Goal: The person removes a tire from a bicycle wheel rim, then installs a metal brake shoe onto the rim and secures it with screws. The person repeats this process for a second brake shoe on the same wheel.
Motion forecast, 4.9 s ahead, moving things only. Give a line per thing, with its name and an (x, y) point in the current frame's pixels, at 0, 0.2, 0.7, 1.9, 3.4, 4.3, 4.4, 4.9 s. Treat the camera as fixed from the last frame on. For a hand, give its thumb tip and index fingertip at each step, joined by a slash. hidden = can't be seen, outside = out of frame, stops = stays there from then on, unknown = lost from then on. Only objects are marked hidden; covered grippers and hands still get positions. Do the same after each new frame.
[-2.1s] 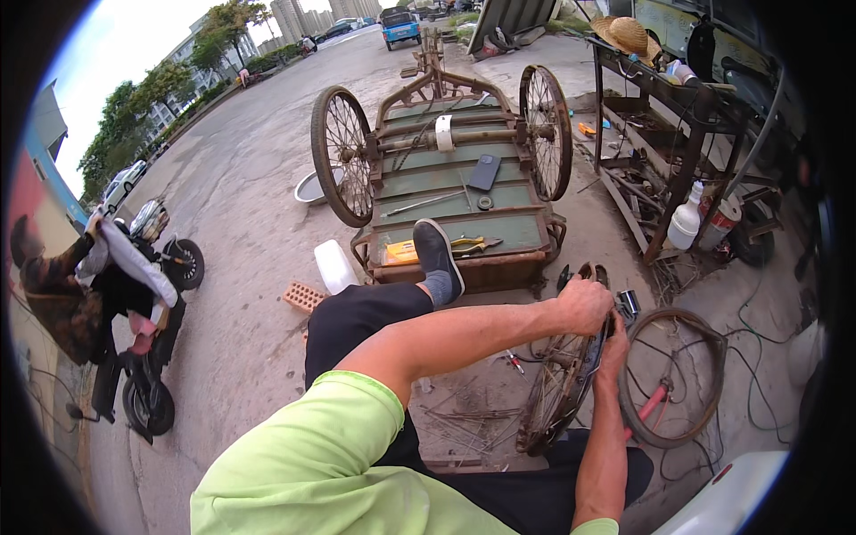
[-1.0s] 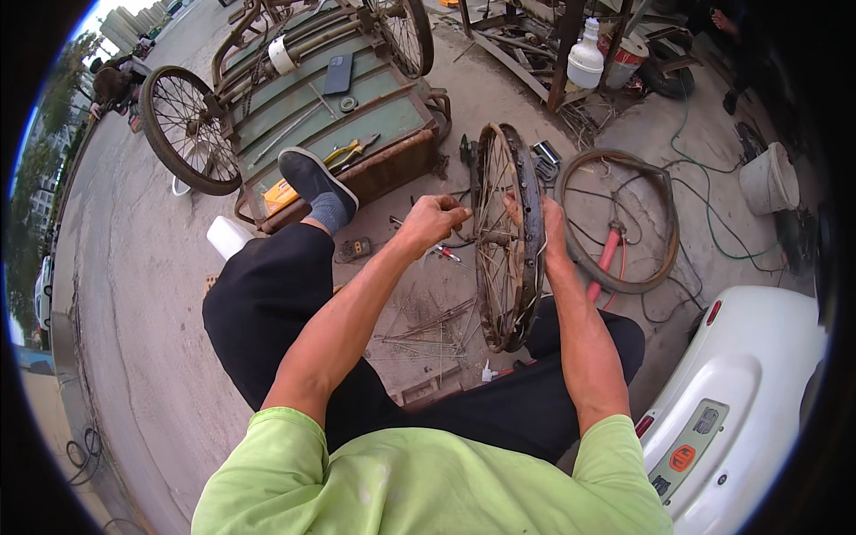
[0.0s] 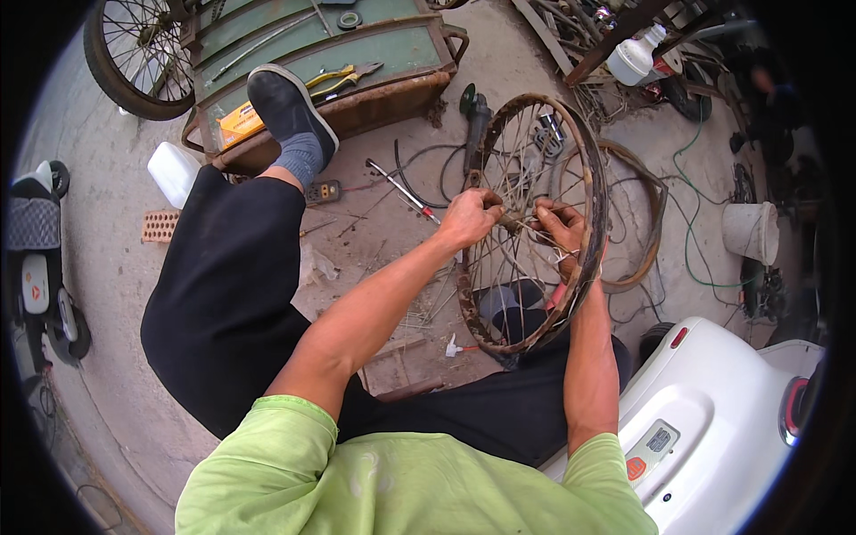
thin metal spoke: hidden hidden hidden hidden hidden (419, 320) (420, 308) (423, 286)
left hand: (501, 210)/(496, 202) (502, 212)/(498, 205) (487, 204)/(485, 202) (558, 225)/(534, 215) (382, 295)/(376, 293) (417, 320)/(415, 323) (419, 303)/(417, 306) (429, 281)/(425, 283)
right hand: (541, 208)/(538, 204) (545, 211)/(543, 206) (552, 216)/(548, 206) (542, 204)/(526, 203) (611, 219)/(596, 204) (613, 206)/(597, 195) stops

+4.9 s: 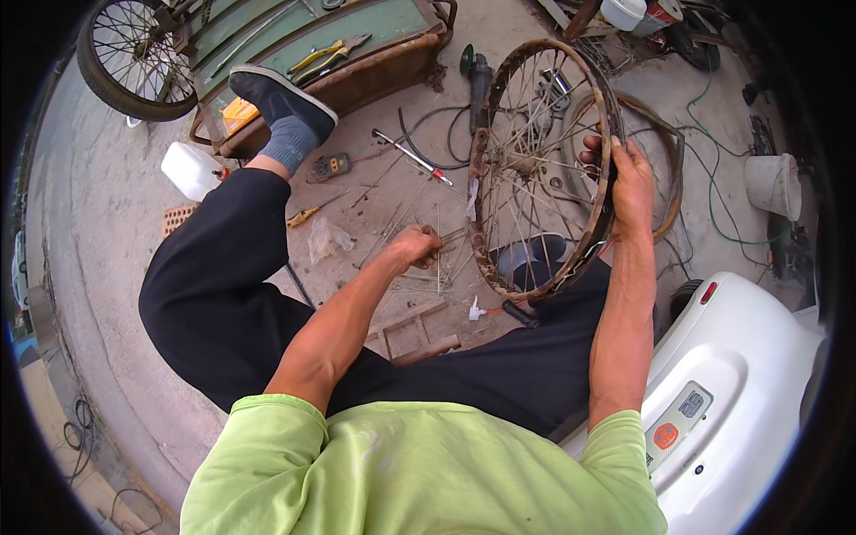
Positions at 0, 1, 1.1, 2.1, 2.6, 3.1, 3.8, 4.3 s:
thin metal spoke: (437, 247) (468, 200) (468, 200) (490, 176) (495, 167) (516, 168) (523, 172) (522, 174)
left hand: (443, 242)/(440, 244) (471, 201)/(470, 204) (472, 201)/(470, 204) (463, 191)/(467, 185) (454, 177)/(463, 170) (475, 160)/(483, 155) (466, 147)/(465, 139) (469, 144)/(472, 149)
right hand: (613, 137)/(599, 134) (656, 163)/(641, 154) (657, 164)/(642, 155) (644, 163)/(628, 152) (639, 165)/(624, 154) (631, 165)/(615, 154) stops

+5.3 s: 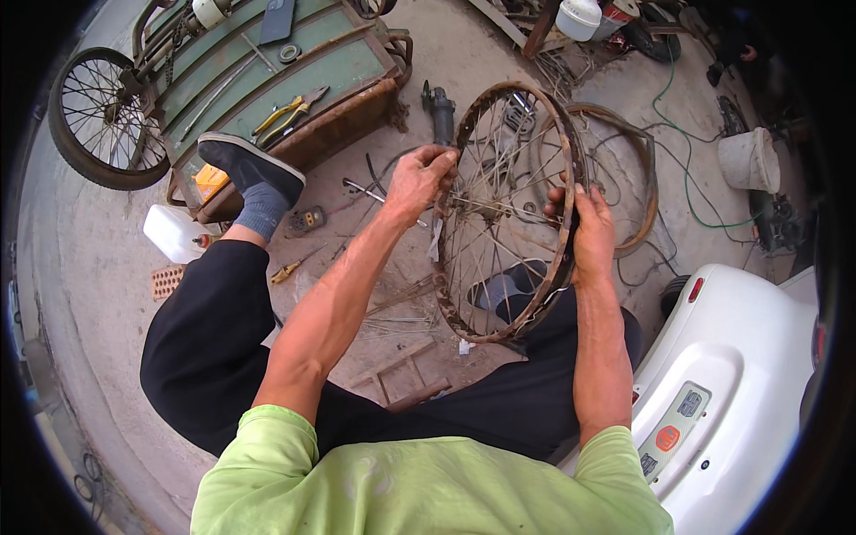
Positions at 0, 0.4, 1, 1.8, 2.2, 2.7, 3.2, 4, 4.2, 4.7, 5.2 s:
rusty spoked wheel rim: (510, 213) (497, 222) (489, 239) (481, 232) (480, 230) (486, 225) (429, 230) (405, 220) stops
left hand: (454, 154)/(458, 157) (564, 194)/(559, 154) (532, 193)/(542, 161) (531, 196)/(544, 160) (529, 197)/(544, 161) (534, 199)/(548, 163) (402, 193)/(425, 152) (359, 172)/(367, 137) (371, 172)/(375, 139) (385, 173)/(389, 141) (380, 169)/(384, 139)
right hand: (577, 186)/(562, 180) (557, 184)/(531, 176) (521, 222)/(520, 218) (540, 224)/(543, 218) (546, 217)/(551, 213) (514, 213)/(510, 210) (449, 228)/(438, 213) (382, 230)/(377, 214) (380, 228)/(373, 214) (414, 172)/(397, 179) (416, 173)/(391, 171)

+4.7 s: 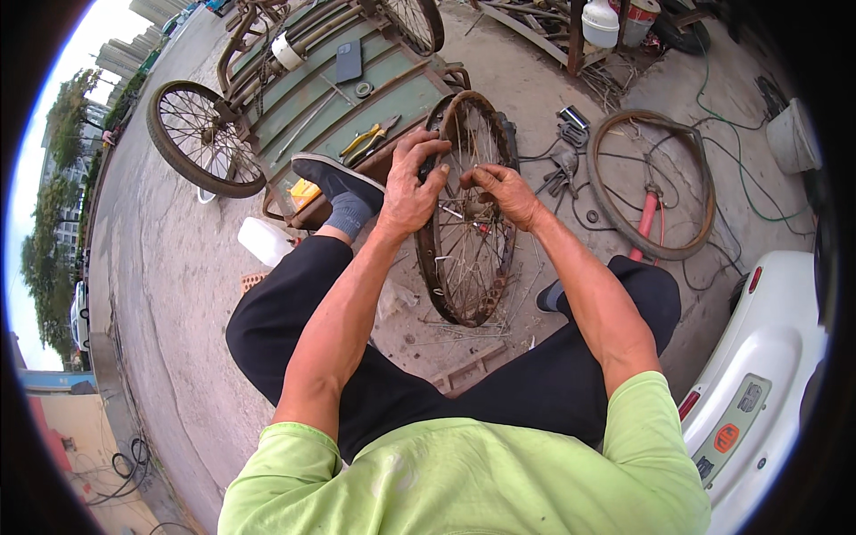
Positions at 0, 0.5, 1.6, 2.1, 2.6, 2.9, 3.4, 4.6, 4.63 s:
rusty spoked wheel rim: (465, 209) (464, 209) (500, 216) (498, 199) (529, 202) (531, 207) (527, 206) (546, 202) (545, 202)
left hand: (443, 171)/(445, 147) (440, 168)/(441, 146) (471, 170)/(456, 140) (494, 156)/(495, 120) (534, 165)/(540, 130) (548, 177)/(556, 142) (548, 176)/(552, 137) (571, 154)/(555, 126) (566, 156)/(553, 133)
right hand: (470, 172)/(459, 182) (471, 173)/(453, 175) (476, 197)/(473, 201) (470, 201)/(472, 201) (501, 208)/(501, 211) (506, 205)/(502, 203) (502, 209)/(499, 210) (545, 187)/(542, 200) (546, 186)/(542, 199)

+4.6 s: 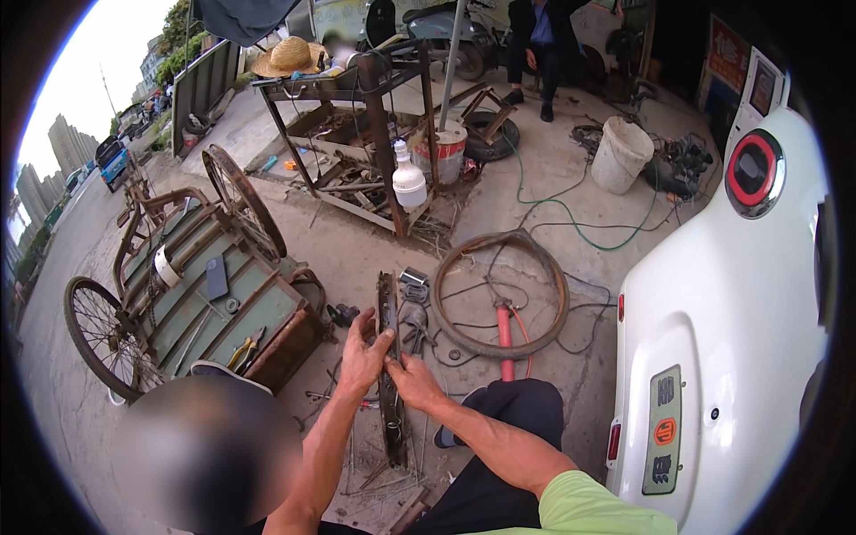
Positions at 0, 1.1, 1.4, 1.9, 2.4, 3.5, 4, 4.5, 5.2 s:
rusty spoked wheel rim: (391, 370) (399, 368) (404, 364) (410, 362) (406, 356) (396, 383) (391, 384) stops
left hand: (391, 330)/(380, 314) (394, 405)/(392, 393) (404, 406)/(406, 401) (422, 390)/(430, 398) (418, 381)/(426, 390) (370, 398)/(375, 388) (410, 423)/(370, 388) (407, 418)/(367, 386) (409, 414)/(368, 381)
right hand: (385, 359)/(391, 368) (415, 331)/(403, 347) (437, 322)/(421, 336) (459, 318)/(440, 334) (440, 318)/(425, 333) (403, 316)/(390, 334) (392, 319)/(381, 335) (390, 331)/(401, 320) (400, 370)/(398, 348)

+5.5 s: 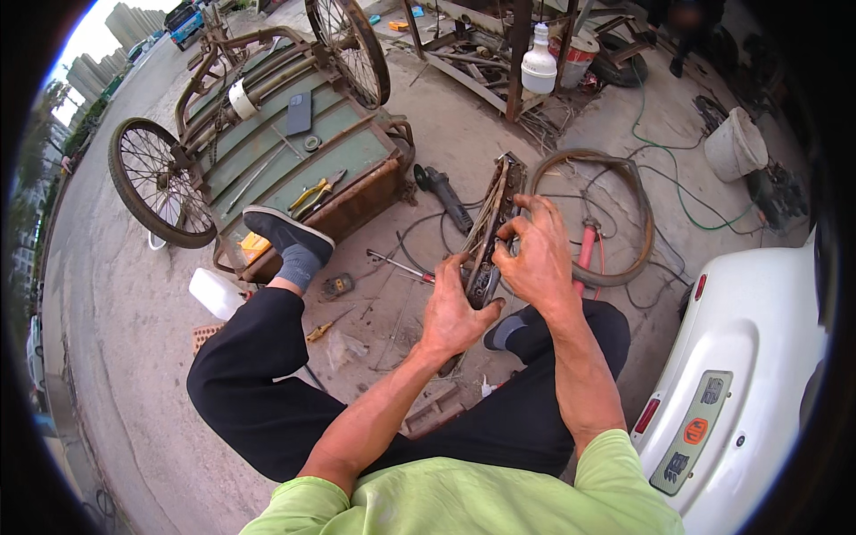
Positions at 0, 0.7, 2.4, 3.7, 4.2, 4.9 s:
rusty spoked wheel rim: (483, 257) (483, 257) (462, 261) (469, 261) stops
left hand: (496, 304)/(460, 254) (492, 302)/(456, 254) (472, 286)/(442, 246) (477, 283)/(444, 237) (476, 278)/(447, 248) (465, 273)/(440, 250)
right hand: (503, 246)/(509, 232) (511, 226)/(510, 235) (463, 256)/(456, 253) (464, 253)/(459, 252) (462, 249)/(461, 252) (451, 243)/(459, 250)

